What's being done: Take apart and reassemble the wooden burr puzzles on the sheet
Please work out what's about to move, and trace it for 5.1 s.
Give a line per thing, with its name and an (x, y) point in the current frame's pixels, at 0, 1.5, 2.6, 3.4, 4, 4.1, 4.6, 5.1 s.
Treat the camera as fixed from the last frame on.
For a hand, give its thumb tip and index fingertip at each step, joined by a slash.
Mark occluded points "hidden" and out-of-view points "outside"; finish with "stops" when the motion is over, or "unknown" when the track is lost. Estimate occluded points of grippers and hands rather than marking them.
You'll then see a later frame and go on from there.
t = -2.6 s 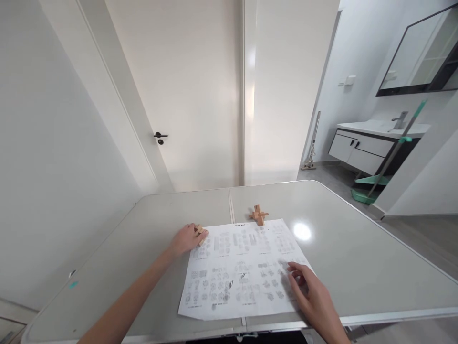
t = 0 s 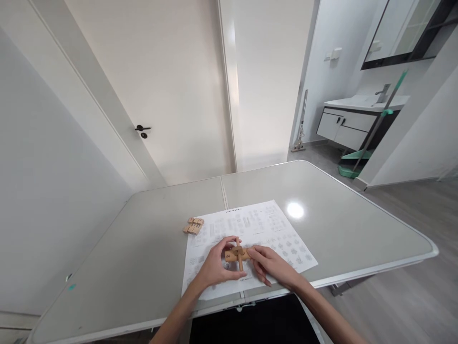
dark wooden burr puzzle: (238, 255) (238, 256) (237, 251) (222, 241) (238, 249) (239, 249) (244, 248) (246, 248)
left hand: (246, 277)/(240, 240) (248, 270)/(243, 238) (233, 248)/(232, 251) (219, 235)/(226, 237) (236, 241)/(240, 238) (236, 240)/(241, 238) (235, 235)/(240, 238) (241, 234)/(245, 239)
right hand: (247, 248)/(253, 262) (246, 251)/(245, 253) (238, 267)/(241, 235) (249, 266)/(247, 233) (238, 265)/(240, 227) (239, 267)/(239, 228) (244, 264)/(243, 229) (244, 258)/(245, 225)

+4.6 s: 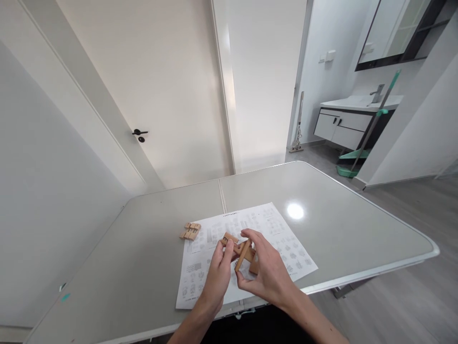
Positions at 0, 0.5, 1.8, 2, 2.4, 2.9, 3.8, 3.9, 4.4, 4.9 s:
dark wooden burr puzzle: (242, 253) (244, 253) (258, 258) (260, 256) (251, 243) (216, 236) (216, 228) (217, 227) (212, 231) (215, 231)
left hand: (233, 240)/(238, 243) (239, 239)/(243, 243) (250, 247)/(246, 246) (265, 263)/(256, 241) (253, 250)/(250, 231) (220, 241)/(213, 222) (222, 237)/(225, 222) (223, 235)/(223, 219) (210, 253)/(212, 222) (220, 240)/(223, 221)
right hand: (243, 270)/(241, 234) (242, 264)/(243, 230) (264, 278)/(261, 243) (271, 265)/(269, 242) (275, 256)/(272, 244) (275, 256)/(272, 246) stops

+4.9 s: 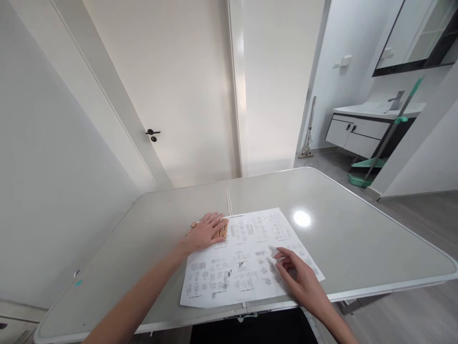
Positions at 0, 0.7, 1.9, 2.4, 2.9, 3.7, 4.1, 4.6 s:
left hand: (225, 240)/(229, 222) (205, 241)/(204, 218) (214, 242)/(214, 220) (216, 239)/(216, 219) (211, 244)/(209, 223) (200, 245)/(204, 225) (201, 245)/(203, 227) (199, 247)/(201, 228)

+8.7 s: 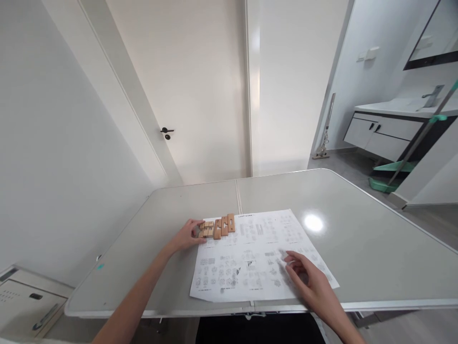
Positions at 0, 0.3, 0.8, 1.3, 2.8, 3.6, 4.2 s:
light wooden burr puzzle pieces: (205, 229) (205, 229) (205, 229) (213, 241) (254, 238) (250, 242) (251, 256)
left hand: (207, 240)/(205, 223) (206, 240)/(203, 224) (212, 237)/(211, 222) (220, 254)/(220, 231) (239, 234)/(240, 228) (246, 227)/(247, 233) (256, 239)/(247, 240)
right hand: (289, 266)/(286, 254) (289, 266)/(286, 255) (287, 265)/(285, 255) (267, 261)/(263, 248) (258, 239)/(251, 248) (252, 238)/(247, 250) (246, 245)/(247, 260)

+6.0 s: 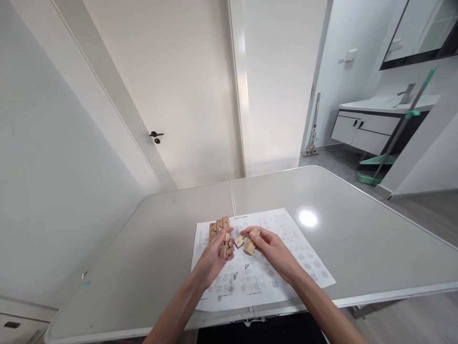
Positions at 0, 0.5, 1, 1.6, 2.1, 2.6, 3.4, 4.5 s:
light wooden burr puzzle pieces: (243, 245) (248, 245) (240, 238) (244, 237) (249, 236) (244, 238) (246, 241) (247, 246)
right hand: (251, 231)/(242, 235) (250, 234)/(242, 235) (249, 234)/(240, 236) (252, 229)/(244, 227) (255, 222)/(245, 222) (247, 229)/(230, 229) (241, 235)/(247, 231) (243, 236)/(245, 238)

